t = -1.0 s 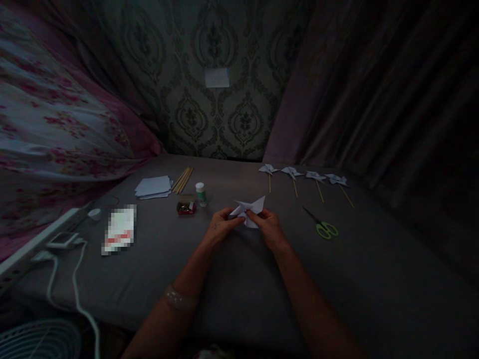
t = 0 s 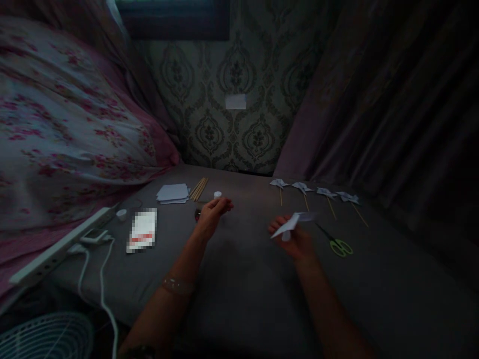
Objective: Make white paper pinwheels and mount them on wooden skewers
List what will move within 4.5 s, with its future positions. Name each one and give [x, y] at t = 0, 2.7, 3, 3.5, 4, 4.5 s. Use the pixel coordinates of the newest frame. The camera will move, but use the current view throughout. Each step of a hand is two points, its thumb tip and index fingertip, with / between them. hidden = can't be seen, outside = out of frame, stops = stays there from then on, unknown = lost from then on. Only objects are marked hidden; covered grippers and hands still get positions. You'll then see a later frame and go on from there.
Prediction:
white paper pinwheel: [292, 223] [293, 223] [292, 223] [303, 220] [309, 200] [320, 198]
wooden skewer: hidden [205, 176] [197, 157] [255, 192] [254, 204] [256, 208]
left hand: [226, 198]/[229, 202] [201, 185]/[197, 185] [200, 175]/[197, 176] [256, 213]/[255, 209] [254, 222]/[253, 220] [256, 224]/[256, 223]
right hand: [289, 222]/[288, 221] [290, 222]/[291, 220] [289, 222]/[291, 221] [299, 218]/[300, 219] [305, 198]/[309, 200] [316, 196]/[319, 198]

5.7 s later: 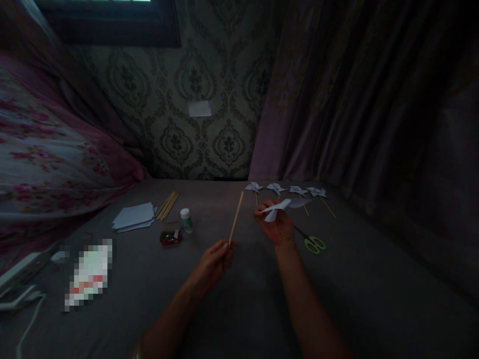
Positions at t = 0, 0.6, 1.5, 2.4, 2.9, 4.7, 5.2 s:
white paper pinwheel: [278, 207] [263, 218] [254, 230] [253, 232] [254, 232] [251, 209] [252, 214]
wooden skewer: [235, 221] [242, 231] [239, 240] [237, 243] [238, 244] [241, 241] [242, 244]
left hand: [230, 245]/[236, 246] [234, 251]/[241, 252] [233, 252]/[240, 253] [231, 252]/[240, 254] [231, 253]/[240, 254] [239, 252]/[241, 257] [242, 254]/[244, 260]
right hand: [274, 204]/[278, 206] [263, 215]/[267, 213] [255, 224]/[255, 221] [256, 226]/[255, 222] [255, 227]/[255, 222] [252, 209]/[251, 208] [252, 213]/[253, 214]

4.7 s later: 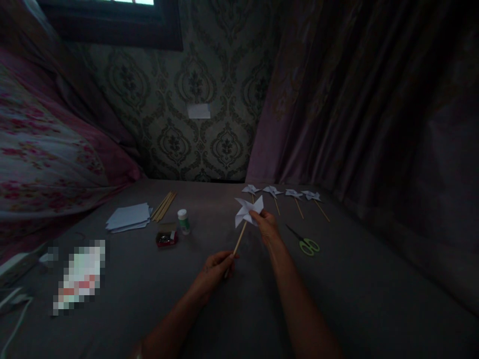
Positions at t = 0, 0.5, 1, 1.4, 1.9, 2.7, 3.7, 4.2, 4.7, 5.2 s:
white paper pinwheel: [249, 211] [249, 216] [248, 216] [249, 219] [248, 220] [247, 221] [242, 204] [236, 203] [239, 203] [241, 205]
left hand: [237, 254]/[238, 258] [239, 256]/[241, 262] [238, 256]/[240, 261] [236, 256]/[239, 260] [235, 254]/[238, 259] [234, 253]/[239, 258] [235, 252]/[238, 252] stops
right hand: [249, 211]/[249, 210] [249, 215]/[250, 216] [247, 216]/[249, 218] [248, 218]/[250, 221] [247, 220]/[247, 222] [245, 220]/[246, 222] [258, 201]/[254, 206] [242, 213]/[243, 209] [239, 212]/[242, 213] [248, 206]/[248, 208]

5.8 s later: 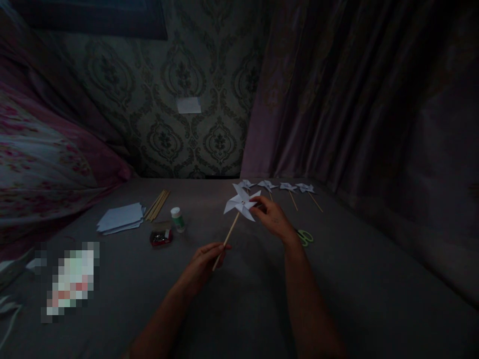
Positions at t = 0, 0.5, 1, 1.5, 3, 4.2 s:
white paper pinwheel: [242, 202] [245, 204] [246, 204] [234, 195] [247, 205] [232, 205]
right hand: [252, 209]/[248, 202] [252, 209]/[251, 205] [251, 209]/[251, 205] [244, 199]/[241, 199] [246, 205]/[248, 191] [256, 203]/[251, 203]

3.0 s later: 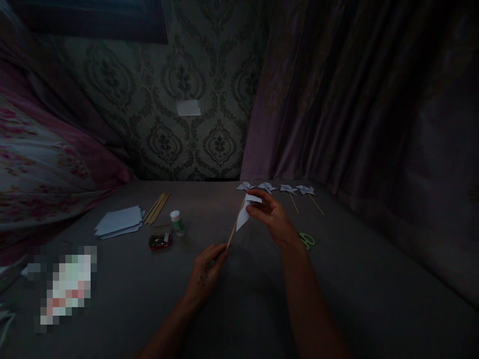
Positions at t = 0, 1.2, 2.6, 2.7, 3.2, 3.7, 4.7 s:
white paper pinwheel: [248, 208] [232, 208] [237, 211] [236, 210] [228, 196] [204, 193] [228, 195]
wooden skewer: [233, 233] [227, 239] [230, 240] [230, 239] [225, 230] [214, 226] [225, 230]
left hand: [228, 252]/[233, 246] [231, 246]/[233, 248] [232, 248]/[233, 249] [231, 248]/[233, 249] [228, 242]/[229, 241] [218, 238]/[221, 231] [227, 247]/[230, 239]
right hand: [247, 209]/[249, 194] [256, 206]/[252, 206] [241, 214]/[243, 213] [246, 212]/[246, 208] [258, 207]/[254, 201] [225, 217]/[222, 219] [253, 210]/[248, 194]

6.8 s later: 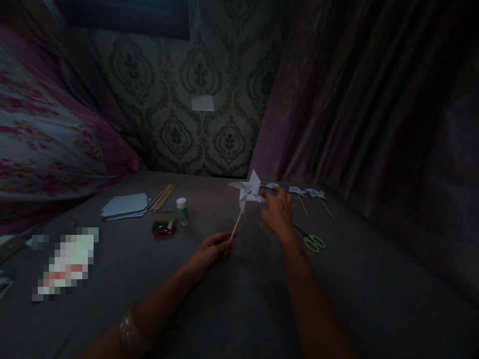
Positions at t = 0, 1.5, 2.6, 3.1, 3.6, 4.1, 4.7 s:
white paper pinwheel: [249, 191] [246, 190] [246, 188] [230, 183] [245, 186] [246, 187] [219, 183]
wooden skewer: [237, 223] [235, 222] [234, 222] [229, 220] [240, 226] [240, 227] [225, 217]
left hand: [234, 240]/[237, 236] [233, 239]/[236, 234] [233, 238]/[236, 233] [231, 235]/[234, 228] [240, 246]/[242, 237] [240, 246]/[243, 238] [231, 234]/[232, 227]
right hand: [269, 207]/[260, 196] [258, 212]/[248, 209] [255, 211]/[244, 206] [245, 196]/[246, 191] [234, 194]/[253, 178] [240, 192]/[253, 181] [245, 213]/[245, 212]

